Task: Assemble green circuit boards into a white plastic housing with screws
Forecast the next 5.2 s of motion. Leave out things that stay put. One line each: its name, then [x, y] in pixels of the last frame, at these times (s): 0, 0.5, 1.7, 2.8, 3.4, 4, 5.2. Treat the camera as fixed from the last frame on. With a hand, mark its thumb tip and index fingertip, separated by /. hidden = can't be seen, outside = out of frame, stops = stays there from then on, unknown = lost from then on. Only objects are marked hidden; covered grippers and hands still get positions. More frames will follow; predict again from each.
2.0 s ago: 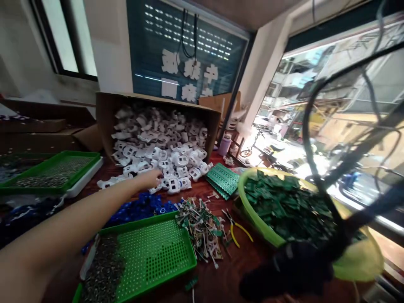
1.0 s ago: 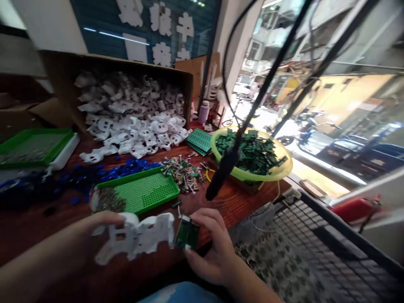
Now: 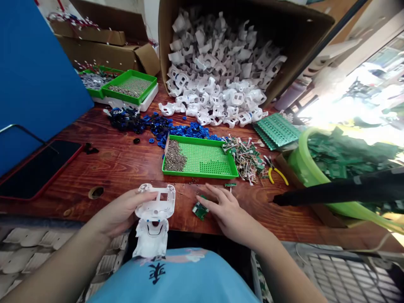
white plastic housing: [153, 221] [161, 209] [184, 207] [179, 209] [137, 200] [128, 199] [113, 198]
large green circuit board: [201, 209] [200, 211] [187, 191] [180, 197] [139, 184] [124, 183] [105, 184]
left hand: [161, 194]/[164, 196] [165, 209]/[169, 187] [189, 192]/[189, 182] [180, 200]/[179, 187] [141, 194]/[143, 181] [118, 203]/[125, 179] [105, 200]/[111, 182]
right hand: [221, 210]/[200, 198] [197, 219]/[198, 195] [196, 203]/[192, 198] [187, 199]/[192, 198] [155, 140]/[152, 141] [140, 153]/[146, 147] [139, 155]/[142, 154]

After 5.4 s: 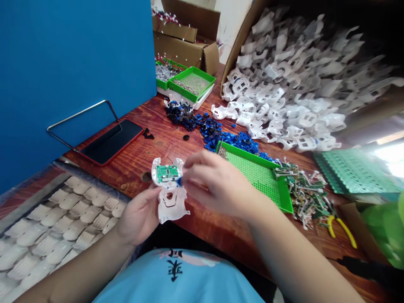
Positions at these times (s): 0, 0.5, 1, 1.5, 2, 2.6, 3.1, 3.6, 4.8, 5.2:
white plastic housing: [170, 189] [208, 212] [228, 219] [229, 218] [204, 201] [222, 222] [249, 229] [263, 232] [234, 221] [237, 221]
large green circuit board: [167, 173] [209, 191] [228, 198] [229, 198] [206, 185] [226, 202] [249, 206] [264, 219] [233, 202] [235, 200]
blue plastic button: [179, 181] [205, 217] [229, 226] [224, 225] [202, 207] [218, 225] [245, 233] hidden [231, 227] [232, 225]
small green circuit board with wire: [281, 218] [281, 218] [281, 218] [281, 218] [281, 218] [274, 217] [296, 252] [285, 259] [303, 251] [290, 225]
left hand: [163, 185]/[172, 172] [214, 232]/[209, 187] [242, 242]/[227, 195] [250, 241]/[231, 196] [218, 213]/[204, 188] [233, 231]/[226, 208] [253, 223]/[235, 181] [276, 266]/[275, 247] [232, 236]/[228, 197] [236, 239]/[238, 202]
right hand: [185, 182]/[181, 179] [214, 225]/[212, 220] [244, 238]/[238, 232] [238, 231]/[233, 225] [301, 224]/[294, 218] [281, 222]/[278, 218] [305, 262]/[297, 246] [290, 266]/[282, 255] [311, 265]/[308, 252] [294, 235]/[293, 229]

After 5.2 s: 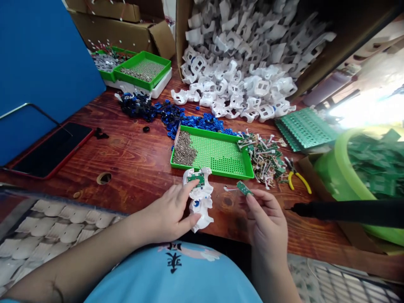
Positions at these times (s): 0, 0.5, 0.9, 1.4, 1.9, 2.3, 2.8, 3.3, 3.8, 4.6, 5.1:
large green circuit board: [196, 179] [202, 188] stops
small green circuit board with wire: [244, 189] [233, 189] [234, 189] [245, 183] [222, 174] [218, 182] [207, 199] [203, 202] [202, 197] [199, 199] [202, 187]
black plastic bracket: hidden hidden hidden hidden [200, 188] [196, 190] [195, 196] [200, 209] [201, 206] [198, 207] [201, 196]
left hand: [197, 214]/[198, 180] [160, 160]/[164, 155] [155, 117]/[151, 114] [155, 133]/[159, 124] [199, 204]/[202, 187] [203, 197]/[200, 181] [204, 203]/[203, 196] [204, 204]/[206, 201] [200, 200]/[201, 196] [199, 199]/[199, 196] [199, 192]/[199, 186]
right hand: [247, 196]/[250, 191] [236, 196]/[240, 191] [237, 197]/[240, 191] [248, 190]/[247, 185] [225, 184]/[224, 180] [226, 197]/[231, 188] [216, 206]/[216, 201] [212, 211]/[211, 207] [204, 218]/[212, 198] [198, 218]/[208, 203] [205, 204]/[210, 185]

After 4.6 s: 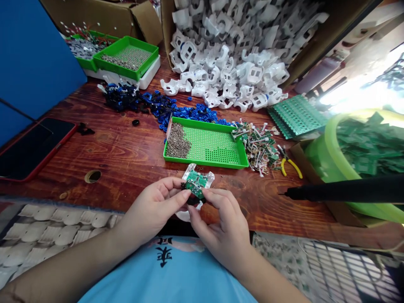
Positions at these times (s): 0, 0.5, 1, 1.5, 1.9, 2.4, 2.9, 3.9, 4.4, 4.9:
white plastic housing: [193, 195] [193, 195] [192, 195] [199, 203] [197, 203] [191, 195] [189, 196] [179, 186] [187, 194] [189, 195]
large green circuit board: [197, 179] [195, 179] [193, 179] [201, 185] [198, 182] [191, 175] [189, 175] [178, 169] [186, 176] [189, 180]
blue plastic button: hidden hidden [189, 199] [197, 207] [193, 207] [189, 201] hidden hidden hidden hidden
small green circuit board with wire: [194, 191] [196, 179] [207, 176] [220, 178] [218, 181] [202, 195] [196, 203] [178, 197] [187, 205] [185, 208]
black plastic bracket: [193, 199] [196, 188] [203, 182] [216, 184] [215, 187] [200, 202] [195, 212] [178, 202] [187, 211] [186, 211]
left hand: [194, 191]/[194, 188] [194, 184]/[194, 178] [190, 194]/[187, 197] [197, 202]/[201, 196] [195, 208]/[202, 185] [190, 207]/[196, 175] [187, 220]/[194, 177] [185, 194]/[181, 170] [188, 206]/[188, 179] [189, 211]/[197, 192]
right hand: [194, 210]/[203, 194] [200, 196]/[205, 176] [205, 192]/[212, 176] [216, 194]/[225, 178] [216, 199]/[226, 181] [207, 213]/[209, 191] [205, 220]/[198, 199] [192, 214]/[185, 191] [193, 205]/[192, 200] [196, 210]/[198, 207]

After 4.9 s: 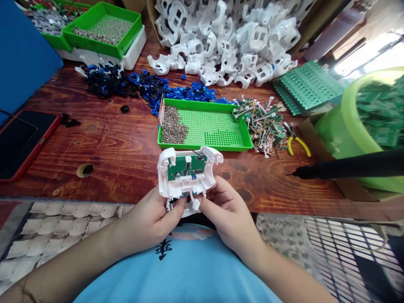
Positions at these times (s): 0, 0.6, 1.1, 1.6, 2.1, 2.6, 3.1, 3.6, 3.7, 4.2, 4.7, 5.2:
white plastic housing: [188, 183] [193, 176] [193, 174] [198, 176] [192, 183] [198, 190] [196, 184] [194, 182] [193, 182] [194, 184] stops
large green circuit board: [187, 167] [193, 158] [195, 155] [200, 159] [194, 164] [198, 170] [196, 165] stops
small green circuit board with wire: [185, 196] [185, 191] [187, 183] [190, 186] [191, 190] [196, 195] [194, 189] [193, 187] [193, 187] [193, 189] stops
black plastic bracket: [186, 199] [189, 195] [190, 191] [193, 194] [194, 200] [200, 203] [198, 196] [197, 194] [196, 194] [197, 197] stops
black electric screwdriver: [355, 167] [355, 167] [355, 167] [355, 167] [402, 156] [360, 49] [291, 43] [297, 50] [307, 54] hidden [296, 117] [307, 109]
left hand: [189, 199]/[197, 178] [188, 194]/[194, 173] [192, 187]/[196, 169] [194, 190]/[200, 176] [192, 190]/[193, 177] [203, 194]/[202, 185] [205, 187]/[203, 179] [204, 187]/[203, 180] [204, 187]/[202, 180] [202, 189]/[202, 179] stops
right hand: [196, 197]/[198, 194] [199, 189]/[204, 188] [198, 188]/[205, 189] [201, 193]/[198, 179] [390, 137]/outside [317, 66]/[297, 75] [255, 67]/[249, 76] [262, 68]/[259, 77] [290, 56]/[279, 70] unknown

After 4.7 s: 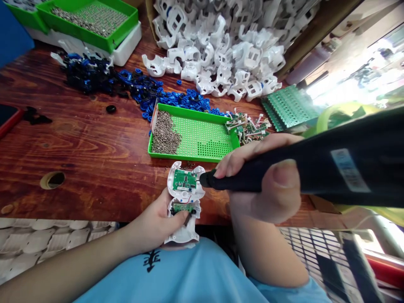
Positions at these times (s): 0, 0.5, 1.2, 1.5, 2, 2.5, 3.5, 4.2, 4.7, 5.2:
white plastic housing: [184, 201] [185, 200] [184, 197] [183, 196] [182, 196] [183, 196] [183, 198] [182, 193] stops
large green circuit board: [184, 180] [186, 179] [184, 177] [184, 176] [181, 177] [182, 177] [182, 178] [182, 174] stops
small green circuit board with wire: [183, 207] [183, 206] [183, 202] [182, 201] [181, 202] [182, 203] [181, 204] [182, 199] stops
black plastic bracket: [187, 216] [188, 215] [186, 211] [186, 210] [186, 210] [187, 211] [183, 210] [182, 206] stops
black electric screwdriver: hidden hidden [271, 69] [267, 71] hidden hidden hidden [277, 70] [282, 72] hidden
left hand: [194, 206]/[191, 191] [193, 206]/[191, 193] [195, 205]/[192, 192] [193, 203]/[192, 193] [190, 202]/[189, 188] [190, 204]/[188, 186] [192, 212]/[190, 192] [192, 211]/[197, 194] [193, 216]/[196, 200] [192, 216]/[198, 195]
right hand: [274, 163]/[262, 151] [308, 154]/[278, 141] [233, 87]/[233, 91] [228, 87]/[231, 94] unknown

